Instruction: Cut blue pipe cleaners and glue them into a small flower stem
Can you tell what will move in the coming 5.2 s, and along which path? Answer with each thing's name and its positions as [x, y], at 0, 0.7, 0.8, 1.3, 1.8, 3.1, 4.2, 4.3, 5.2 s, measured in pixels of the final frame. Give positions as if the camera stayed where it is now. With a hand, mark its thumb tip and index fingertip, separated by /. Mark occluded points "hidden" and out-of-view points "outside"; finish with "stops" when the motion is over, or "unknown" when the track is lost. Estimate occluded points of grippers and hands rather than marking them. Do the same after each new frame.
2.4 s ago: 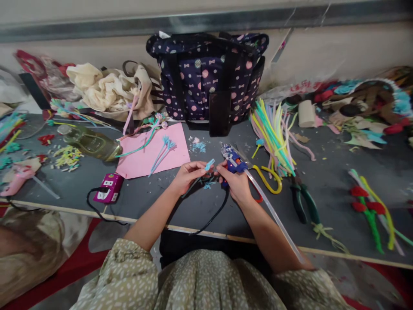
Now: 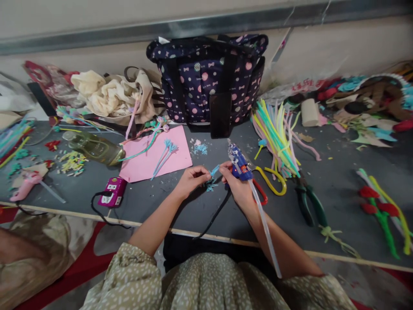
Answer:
blue hot glue gun: [239, 164] [239, 162] [239, 162] [238, 162] [237, 164] [242, 163] [223, 177] stops
blue pipe cleaner flower stem: [214, 172] [214, 173] [214, 173] [215, 175] [214, 176] [211, 170] [198, 160] stops
left hand: [212, 176]/[210, 179] [212, 176]/[210, 179] [213, 177]/[210, 181] [214, 179]/[212, 179] [212, 178]/[210, 179] [209, 173]/[208, 176] [198, 165]/[197, 169] stops
right hand: [222, 168]/[225, 166] [223, 167]/[224, 167] [223, 168]/[225, 167] [222, 167]/[225, 168] [222, 169]/[225, 169] [228, 165]/[224, 166] [212, 182]/[212, 181] [211, 182]/[213, 181] [210, 185]/[211, 178]

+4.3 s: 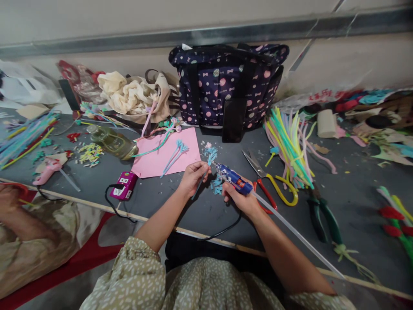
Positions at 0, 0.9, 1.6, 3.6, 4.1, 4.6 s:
blue hot glue gun: [234, 180] [233, 181] [233, 181] [226, 175] [229, 173] [246, 168]
blue pipe cleaner flower stem: [210, 161] [210, 161] [209, 161] [203, 162] [204, 162] [215, 169]
right hand: [222, 184]/[222, 183] [220, 187]/[221, 181] [220, 188]/[220, 181] [225, 184]/[225, 181] [224, 182]/[227, 180] [231, 174]/[231, 173]

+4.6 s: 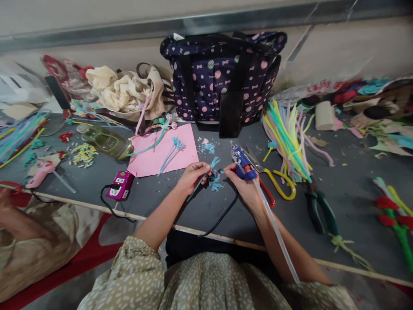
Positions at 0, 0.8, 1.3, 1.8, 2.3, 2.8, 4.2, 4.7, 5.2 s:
blue pipe cleaner flower stem: [212, 166] [218, 172] [219, 174] [218, 175] [219, 175] [219, 175] [217, 170] [210, 161] [207, 160]
left hand: [211, 167]/[209, 171] [217, 172]/[213, 177] [218, 175]/[214, 181] [218, 175]/[214, 181] [218, 176]/[214, 182] [218, 176]/[214, 181] [215, 172]/[212, 176] [209, 164]/[208, 168] [208, 165]/[204, 167]
right hand: [229, 170]/[228, 170] [230, 169]/[232, 171] [229, 170]/[232, 170] [228, 171]/[231, 171] [228, 173]/[230, 171] [228, 172]/[231, 171] [232, 170]/[237, 170] [231, 168]/[234, 169] [231, 169]/[233, 170]

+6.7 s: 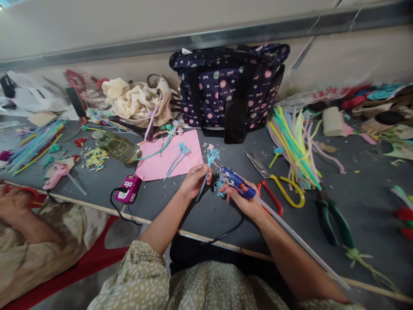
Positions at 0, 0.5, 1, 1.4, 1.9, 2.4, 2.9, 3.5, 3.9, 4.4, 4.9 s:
blue hot glue gun: [237, 183] [236, 183] [236, 184] [235, 185] [234, 185] [234, 185] [248, 172] [229, 179] [232, 178] [229, 179] [250, 169]
right hand: [225, 187]/[224, 190] [224, 188]/[224, 190] [223, 190]/[227, 190] [223, 191]/[227, 191] [222, 192]/[225, 189] [221, 191]/[224, 189] [233, 176]/[233, 179] [228, 193]/[229, 185] [230, 188]/[232, 183] [230, 190]/[230, 184] [234, 178]/[234, 175]

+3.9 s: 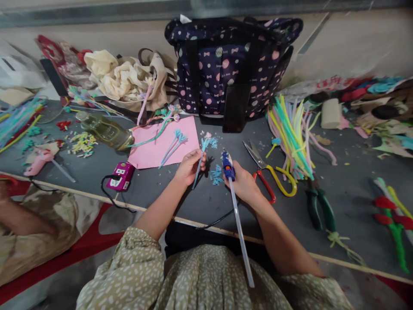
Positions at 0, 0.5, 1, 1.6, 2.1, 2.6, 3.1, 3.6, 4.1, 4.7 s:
blue hot glue gun: [228, 167] [225, 169] [248, 159] [253, 159] [255, 157] [254, 158] [249, 160] [246, 160] stops
blue pipe cleaner flower stem: [203, 152] [203, 151] [205, 150] [213, 161] [219, 164] [221, 167] stops
left hand: [204, 151]/[204, 155] [204, 152]/[203, 155] [206, 154]/[206, 156] [213, 161]/[211, 165] [217, 166]/[214, 169] [219, 168]/[215, 172] stops
right hand: [225, 177]/[227, 172] [225, 180]/[226, 174] [231, 167]/[231, 165] [234, 165]/[236, 164] [236, 164]/[238, 163] [235, 163]/[239, 164] [232, 166]/[237, 165] stops

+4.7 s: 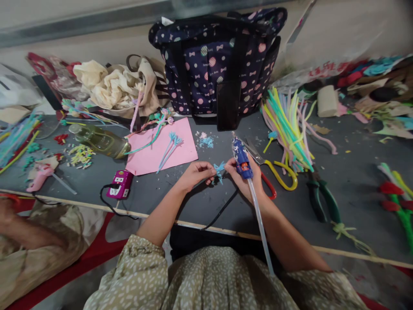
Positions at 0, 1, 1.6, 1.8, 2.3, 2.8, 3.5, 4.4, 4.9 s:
blue pipe cleaner flower stem: [217, 170] [217, 167] [218, 167] [218, 167] [218, 168] [218, 168] [218, 168] [199, 154] [196, 150]
left hand: [217, 171]/[214, 175] [216, 171]/[213, 172] [215, 170]/[213, 172] [216, 171]/[214, 173] [216, 171]/[213, 174] [217, 173]/[214, 175] [217, 173]/[215, 175] [201, 157]/[199, 158] [197, 154]/[196, 156]

